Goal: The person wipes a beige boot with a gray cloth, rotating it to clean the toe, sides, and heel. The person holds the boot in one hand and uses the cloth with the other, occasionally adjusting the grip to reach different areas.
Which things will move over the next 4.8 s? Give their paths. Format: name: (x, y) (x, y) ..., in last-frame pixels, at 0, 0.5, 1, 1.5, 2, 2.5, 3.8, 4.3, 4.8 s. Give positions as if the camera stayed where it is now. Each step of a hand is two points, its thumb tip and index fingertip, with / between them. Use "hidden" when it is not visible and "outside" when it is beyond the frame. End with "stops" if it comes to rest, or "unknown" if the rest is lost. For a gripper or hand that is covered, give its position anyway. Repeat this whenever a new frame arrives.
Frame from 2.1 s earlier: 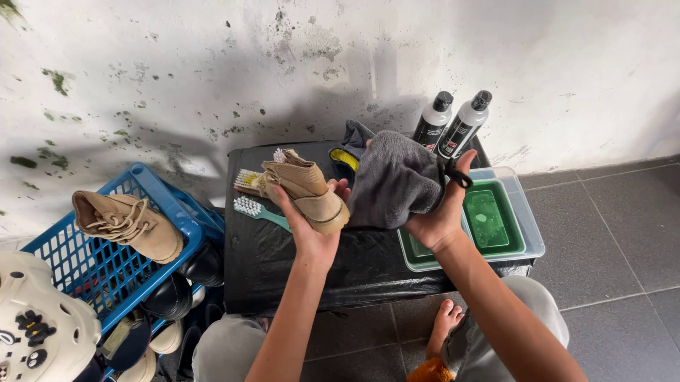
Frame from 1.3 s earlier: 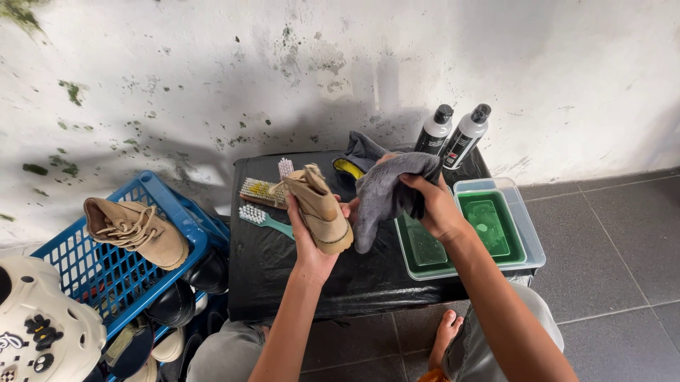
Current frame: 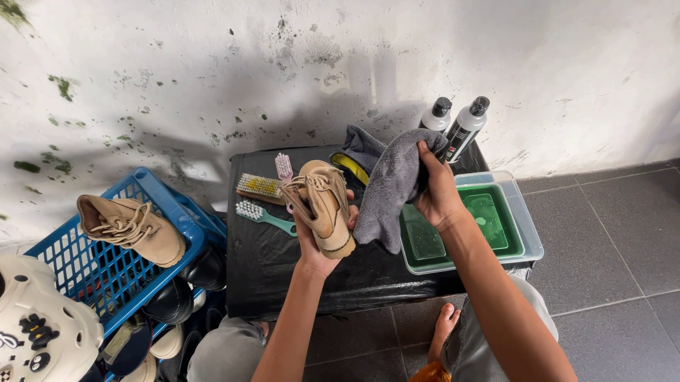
beige suede boot: (324, 208) (320, 211) (313, 209) (296, 203) (304, 197) (319, 199) (314, 191) (307, 187) (320, 184)
gray cloth with yellow underside: (393, 188) (395, 197) (386, 199) (372, 190) (379, 214) (396, 188) (366, 195) (378, 176) (376, 172)
left hand: (294, 201)/(339, 181) (298, 208)/(352, 199) (297, 208)/(347, 197) (268, 203)/(316, 190) (268, 195)/(324, 181) (287, 193)/(342, 186) (280, 186)/(334, 177) (275, 180)/(325, 181) (318, 172)/(313, 171)
right hand: (417, 142)/(411, 142) (427, 145)/(423, 146) (417, 148)/(415, 141) (392, 160)/(381, 147) (393, 153)/(384, 178) (421, 126)/(412, 132) (350, 203)/(350, 163) (388, 155)/(383, 160) (394, 186)/(372, 160)

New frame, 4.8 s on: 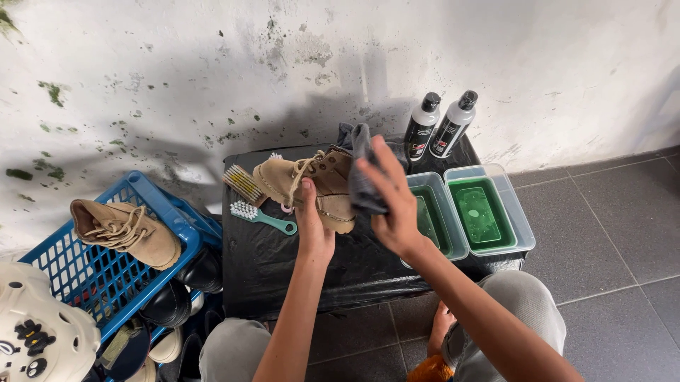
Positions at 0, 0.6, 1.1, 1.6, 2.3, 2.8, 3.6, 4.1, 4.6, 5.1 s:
beige suede boot: (310, 187) (306, 184) (348, 212) (348, 213) (341, 207) (344, 223) (358, 198) (339, 200) (364, 205) (338, 187)
gray cloth with yellow underside: (364, 173) (365, 215) (390, 156) (356, 188) (352, 180) (403, 165) (427, 144) (357, 184) (416, 153) (360, 209)
left hand: (307, 175)/(304, 174) (296, 173)/(296, 166) (349, 209)/(345, 180) (339, 186)/(335, 174) (315, 193)/(328, 174) (307, 203)/(383, 217) (356, 201)/(339, 177) (327, 188)/(331, 181) (341, 191)/(340, 186) (317, 179)/(334, 186)
right hand: (383, 186)/(360, 161) (393, 224)/(363, 184) (406, 162)/(389, 121) (378, 196)/(336, 170) (363, 197)/(327, 183) (414, 166)/(391, 144) (458, 141)/(449, 134) (366, 205)/(333, 194) (424, 171)/(414, 132) (371, 218)/(342, 206)

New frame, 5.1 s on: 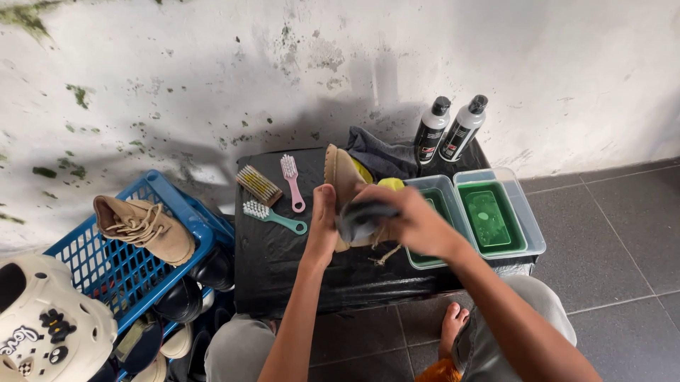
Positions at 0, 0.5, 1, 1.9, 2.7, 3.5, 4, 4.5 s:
beige suede boot: (346, 193) (369, 220) (352, 219) (316, 207) (343, 208) (354, 219) (347, 215) (349, 217)
gray cloth with yellow underside: (368, 214) (396, 169) (359, 177) (385, 174) (357, 192) (389, 180) (399, 187) (387, 188)
left hand: (326, 185)/(343, 192) (335, 190)/(391, 211) (327, 183)/(382, 200) (288, 173)/(349, 185) (321, 173)/(340, 170) (340, 180)/(347, 172) (315, 178)/(365, 174) (308, 179)/(361, 189)
right hand: (378, 223)/(350, 210) (400, 177)/(379, 153) (376, 192)/(349, 175) (409, 159)/(395, 157) (369, 206)/(339, 192) (402, 179)/(388, 148) (409, 165)/(394, 162) (391, 177)/(381, 170)

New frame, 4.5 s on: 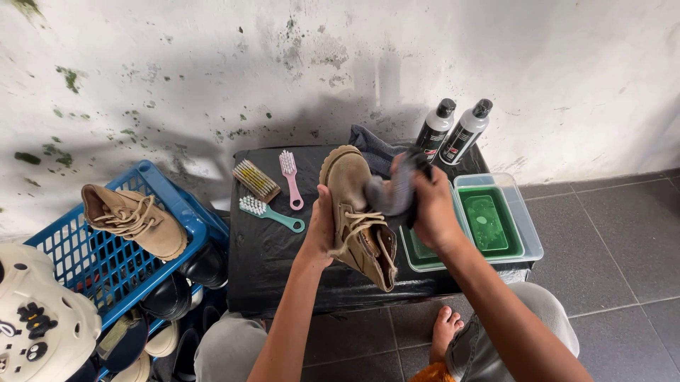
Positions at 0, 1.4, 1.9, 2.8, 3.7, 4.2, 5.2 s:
beige suede boot: (358, 215) (352, 204) (348, 193) (301, 191) (321, 182) (325, 168) (309, 179)
gray cloth with yellow underside: (397, 188) (414, 176) (372, 211) (380, 207) (393, 191) (367, 187) (390, 190)
left hand: (318, 175)/(371, 187) (327, 177)/(314, 168) (340, 181)/(339, 165) (274, 171)/(334, 170) (286, 176)/(310, 164) (331, 172)/(310, 164) (282, 185)/(299, 170)
right hand: (402, 176)/(392, 169) (440, 165)/(430, 159) (376, 235)/(352, 221) (399, 191)/(386, 177) (426, 179)/(415, 170) (363, 207)/(341, 192) (409, 156)/(405, 159)

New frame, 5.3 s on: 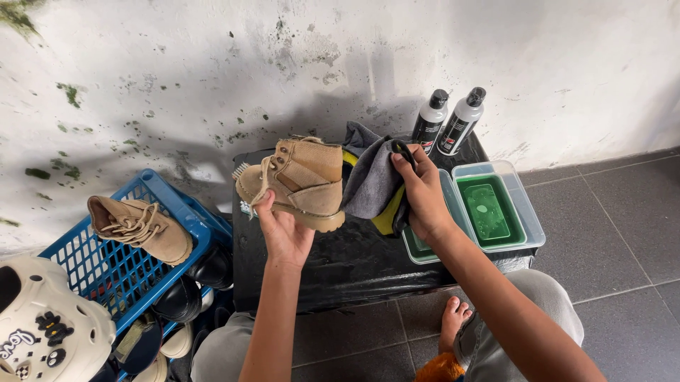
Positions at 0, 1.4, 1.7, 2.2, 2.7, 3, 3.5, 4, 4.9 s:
beige suede boot: (296, 183) (270, 204) (286, 206) (310, 215) (296, 211) (300, 211) (281, 202) (319, 192) (356, 221)
gray cloth with yellow underside: (376, 185) (367, 186) (367, 191) (376, 195) (363, 193) (357, 204) (391, 170) (420, 156) (381, 176)
left hand: (266, 188)/(284, 171) (246, 200)/(270, 176) (256, 194)/(286, 171) (293, 201)/(328, 176) (261, 206)/(303, 175) (266, 198)/(304, 163) (251, 200)/(297, 169) (305, 189)/(298, 167) (356, 189)/(342, 171)
right hand: (394, 153)/(395, 158) (396, 164)/(394, 146) (393, 161)/(393, 144) (394, 158)/(387, 137) (367, 171)/(384, 143) (344, 180)/(358, 158) (397, 133)/(385, 138) (425, 137)/(414, 144) (367, 157)/(364, 173)

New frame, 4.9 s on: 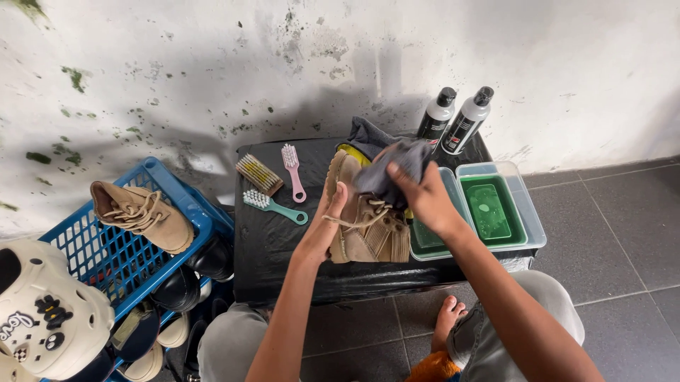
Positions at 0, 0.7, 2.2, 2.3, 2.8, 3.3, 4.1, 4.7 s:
beige suede boot: (363, 218) (352, 216) (324, 153) (334, 152) (336, 152) (350, 159) (343, 156) (337, 157)
gray cloth with yellow underside: (391, 172) (375, 170) (422, 166) (421, 168) (370, 202) (410, 185) (400, 171) (464, 110)
left hand: (365, 184)/(350, 167) (335, 183)/(325, 153) (285, 160)/(264, 154) (303, 163)/(284, 157) (332, 169)/(300, 165) (367, 177)/(321, 161) (354, 178)/(306, 160) (343, 180)/(297, 156)
right hand: (378, 153)/(374, 169) (364, 169)/(346, 167) (430, 152)/(437, 134) (415, 158)/(420, 134) (356, 206)/(348, 190) (411, 179)/(404, 168) (410, 143)/(410, 139) (490, 74)/(471, 71)

